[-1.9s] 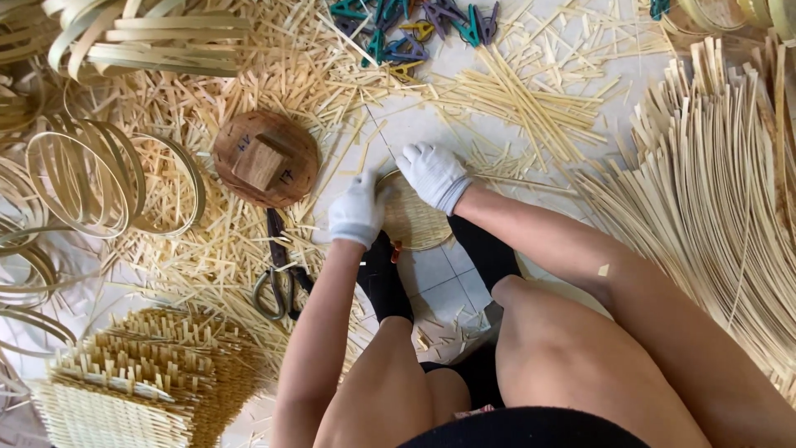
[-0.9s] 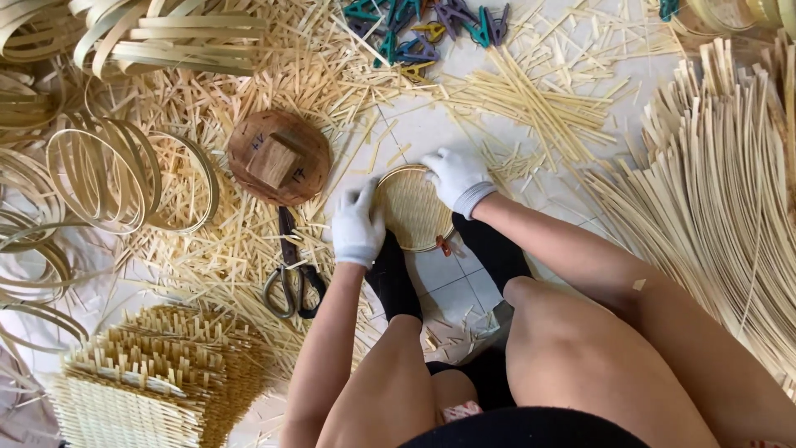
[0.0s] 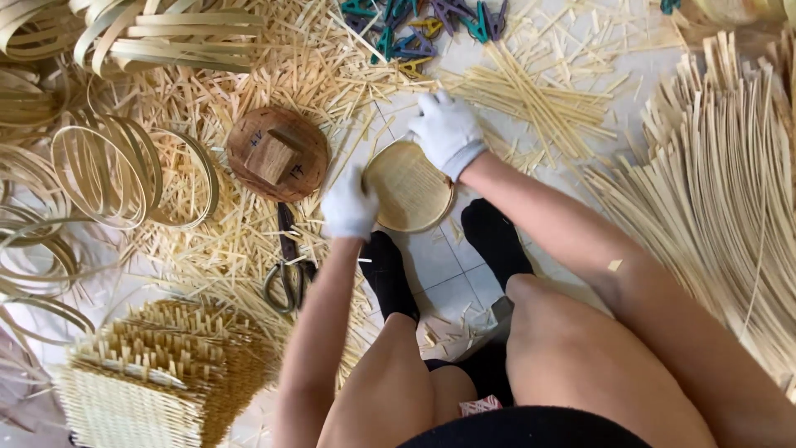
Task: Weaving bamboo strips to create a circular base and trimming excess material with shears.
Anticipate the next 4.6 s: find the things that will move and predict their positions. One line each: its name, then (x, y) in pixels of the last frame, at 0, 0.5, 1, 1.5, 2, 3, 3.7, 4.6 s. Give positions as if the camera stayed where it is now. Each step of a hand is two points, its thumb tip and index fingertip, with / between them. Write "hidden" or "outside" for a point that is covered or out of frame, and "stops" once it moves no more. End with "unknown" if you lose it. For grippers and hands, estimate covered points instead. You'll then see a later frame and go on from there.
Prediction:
round woven bamboo tray with red clip: (408, 187) (417, 208) (416, 201) (421, 219) (420, 224) (420, 221) (410, 216) hidden
left hand: (368, 181)/(360, 172) (382, 215)/(373, 174) (381, 183)/(390, 166) (381, 203)/(377, 200) (389, 188)/(381, 187) (389, 188)/(379, 198) (372, 188)/(375, 177) (258, 254)/(256, 245)
right hand: (411, 141)/(419, 137) (425, 168)/(421, 162) (422, 166)/(429, 156) (410, 176)/(412, 176) (412, 180)/(410, 179) (404, 185)/(408, 170) (404, 169)/(401, 168) (427, 277)/(420, 274)

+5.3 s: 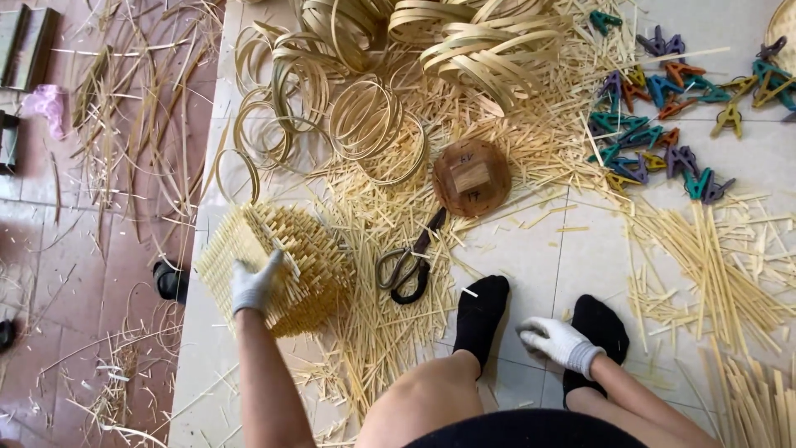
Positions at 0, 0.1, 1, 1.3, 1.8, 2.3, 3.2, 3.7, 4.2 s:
round wooden mold with block handle: (471, 178) (471, 178) (487, 174) (475, 159) (522, 271) (535, 266) (535, 254) hidden hidden
square woven bamboo mat: (239, 261) (243, 259) (564, 240) (540, 270) (535, 273) (534, 275) (548, 255) (540, 254) (543, 262)
left hand: (281, 255)/(236, 261) (261, 257)/(237, 260) (479, 191)/(468, 146) (485, 175)/(455, 150) (522, 288)/(505, 247) (535, 286)/(523, 239) (518, 253)/(507, 214) (523, 263)/(539, 240) (529, 275)/(542, 245)
right hand: (522, 336)/(517, 334) (522, 335)/(517, 333) (615, 278)/(608, 266) (600, 284)/(590, 272) (572, 288)/(573, 278) (572, 290)/(574, 282) (559, 274)/(563, 259) (568, 271)/(545, 263) (551, 275)/(566, 221)

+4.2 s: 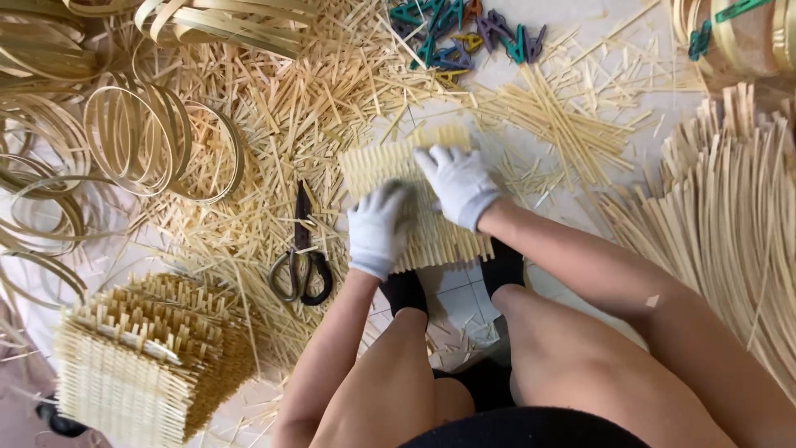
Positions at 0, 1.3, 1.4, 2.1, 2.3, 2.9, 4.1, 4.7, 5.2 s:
square woven bamboo mat: (415, 202) (415, 200) (412, 197) (406, 186) stops
left hand: (410, 221)/(407, 185) (389, 189)/(378, 160) (391, 189)/(376, 157) (397, 247)/(392, 193) (397, 244)/(395, 193) (417, 236)/(416, 187) (408, 231)/(415, 186) (419, 239)/(415, 187) (422, 239)/(416, 188)
right hand: (429, 212)/(414, 149) (432, 204)/(416, 149) (430, 205)/(415, 149) (448, 240)/(426, 192) (448, 236)/(426, 192) (480, 230)/(487, 183) (480, 230)/(482, 221) (476, 227)/(479, 223) (561, 176)/(593, 150)

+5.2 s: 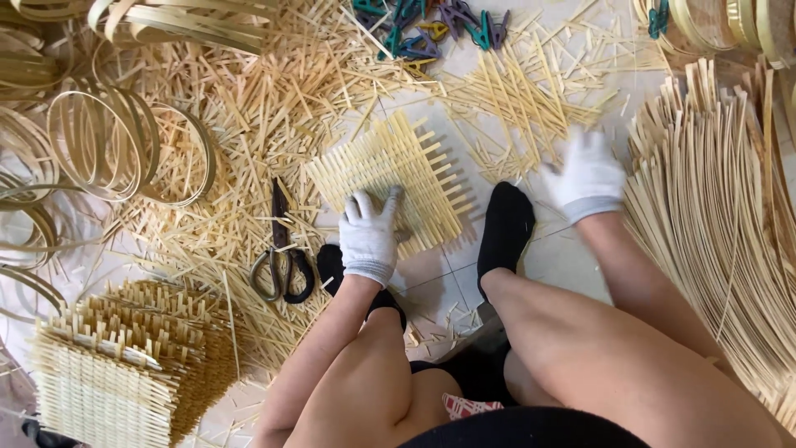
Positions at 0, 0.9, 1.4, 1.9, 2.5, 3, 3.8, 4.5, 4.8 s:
square woven bamboo mat: (389, 187) (385, 180) (382, 190) (381, 187) (386, 197) (384, 198) (390, 206) stops
thin bamboo ring: hidden hidden hidden hidden hidden hidden (82, 146) (344, 212) (386, 210)
left hand: (405, 237)/(396, 186) (408, 234)/(400, 194) (409, 236)/(397, 196) (409, 245)/(393, 190) (366, 213)/(341, 207) (362, 212)/(338, 213) (142, 155)/(94, 157) (280, 250)/(266, 218) (324, 234)/(318, 206)
right hand: (541, 166)/(571, 138) (414, 231)/(406, 180) (363, 181)/(351, 148) (399, 187)/(403, 147) (414, 193)/(432, 168) (415, 194)/(429, 172) (406, 227)/(390, 194) (424, 174)/(407, 156) (426, 179)/(418, 165)

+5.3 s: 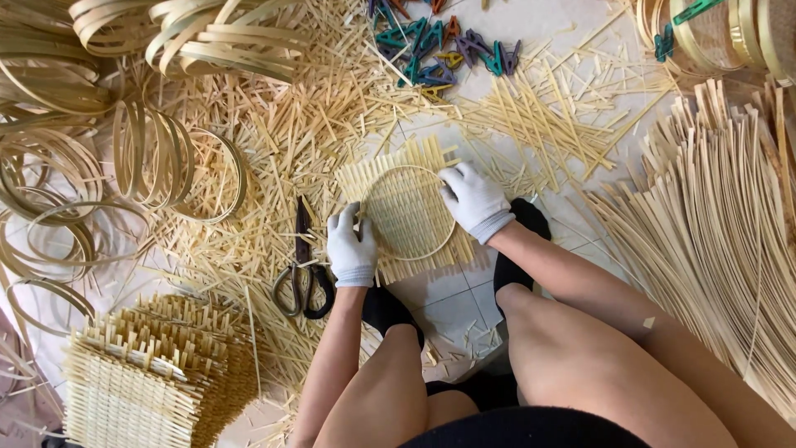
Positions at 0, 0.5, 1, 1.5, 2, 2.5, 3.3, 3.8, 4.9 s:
square woven bamboo mat: (410, 212) (410, 212) (410, 212) (410, 212) (410, 212) (410, 212) (424, 241) (421, 239) (433, 241)
thin bamboo ring: (410, 213) (410, 206) (413, 209) (421, 226) (422, 227) (435, 223) (429, 228) stops
left hand: (365, 219)/(354, 204) (369, 214)/(359, 200) (373, 217)/(360, 201) (381, 231)/(371, 211) (385, 236)/(377, 218) (397, 220)/(387, 205) (398, 193)/(401, 184) (398, 185)/(400, 190) (414, 258)/(416, 266)
right hand: (443, 190)/(442, 176) (442, 188)/(440, 172) (445, 187)/(443, 175) (458, 206)/(457, 192) (460, 200)/(458, 189) (447, 182)/(442, 175) (417, 180)/(425, 179) (412, 175)/(425, 182) (382, 187)/(404, 201)

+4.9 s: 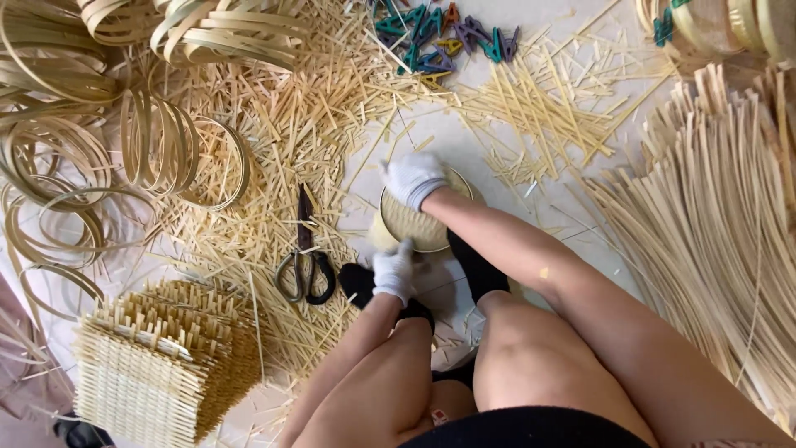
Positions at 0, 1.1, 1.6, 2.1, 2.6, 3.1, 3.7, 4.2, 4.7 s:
round wooden mold with block handle: hidden hidden hidden hidden hidden hidden (395, 154) (423, 183) (394, 132)
square woven bamboo mat: (423, 214) (421, 201) (421, 216) (419, 213) (410, 167) (400, 148) (407, 150) (427, 175) (405, 117)
thin bamboo ring: (424, 212) (430, 210) (430, 219) (425, 216) (411, 171) (395, 165) (403, 164) (423, 184) (394, 133)
left hand: (412, 240)/(415, 248) (402, 178)/(401, 177) (398, 183)/(400, 183) (392, 201)/(393, 189) (375, 201)/(380, 188) (383, 185)/(371, 154) (380, 190)/(379, 172) (395, 251)/(384, 233) (394, 252)/(392, 237)
right hand: (377, 168)/(400, 182) (429, 169)/(412, 164) (407, 170)/(414, 174) (409, 168)/(416, 172) (443, 117)/(439, 119) (411, 168)/(396, 146) (424, 163)/(419, 147) (459, 216)/(455, 203) (389, 175)/(384, 106)

